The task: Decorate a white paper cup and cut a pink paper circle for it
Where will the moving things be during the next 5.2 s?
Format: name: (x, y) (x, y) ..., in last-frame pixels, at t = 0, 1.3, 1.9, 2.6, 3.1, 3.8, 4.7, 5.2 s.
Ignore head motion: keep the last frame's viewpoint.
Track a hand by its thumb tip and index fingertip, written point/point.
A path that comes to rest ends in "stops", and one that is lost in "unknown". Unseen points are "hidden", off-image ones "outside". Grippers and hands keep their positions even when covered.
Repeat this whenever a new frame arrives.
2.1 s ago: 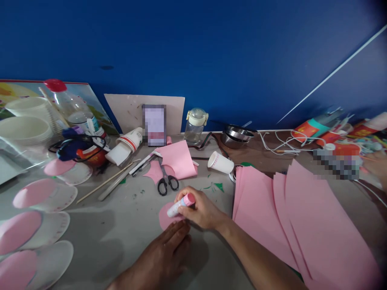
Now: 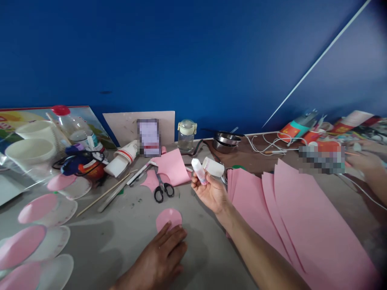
white and pink glue stick: (199, 172) (185, 190) (188, 187) stops
pink paper circle: (169, 222) (156, 207) (160, 210) (158, 206) (163, 213) (167, 213) (163, 221) (165, 226)
left hand: (178, 260)/(188, 247) (144, 207)/(142, 213) (151, 206)/(150, 205) (148, 205)/(147, 208) (154, 211)/(155, 213) (158, 214)/(160, 216) (159, 214)/(160, 215) (161, 217)/(167, 216)
right hand: (206, 173)/(201, 172) (185, 197)/(184, 192) (187, 194)/(187, 192) (187, 210)/(194, 211) (171, 211)/(172, 218) (172, 207)/(179, 217) (169, 217)/(164, 219) (171, 216)/(162, 210)

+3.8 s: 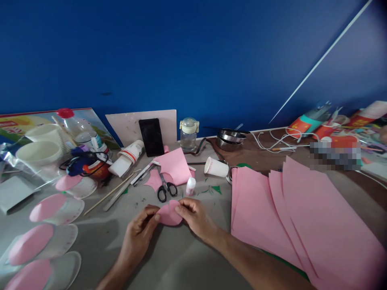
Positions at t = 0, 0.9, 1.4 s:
pink paper circle: (170, 213) (166, 221) (168, 226)
right hand: (175, 206)/(182, 216) (172, 217)/(166, 219) (174, 216)/(164, 210)

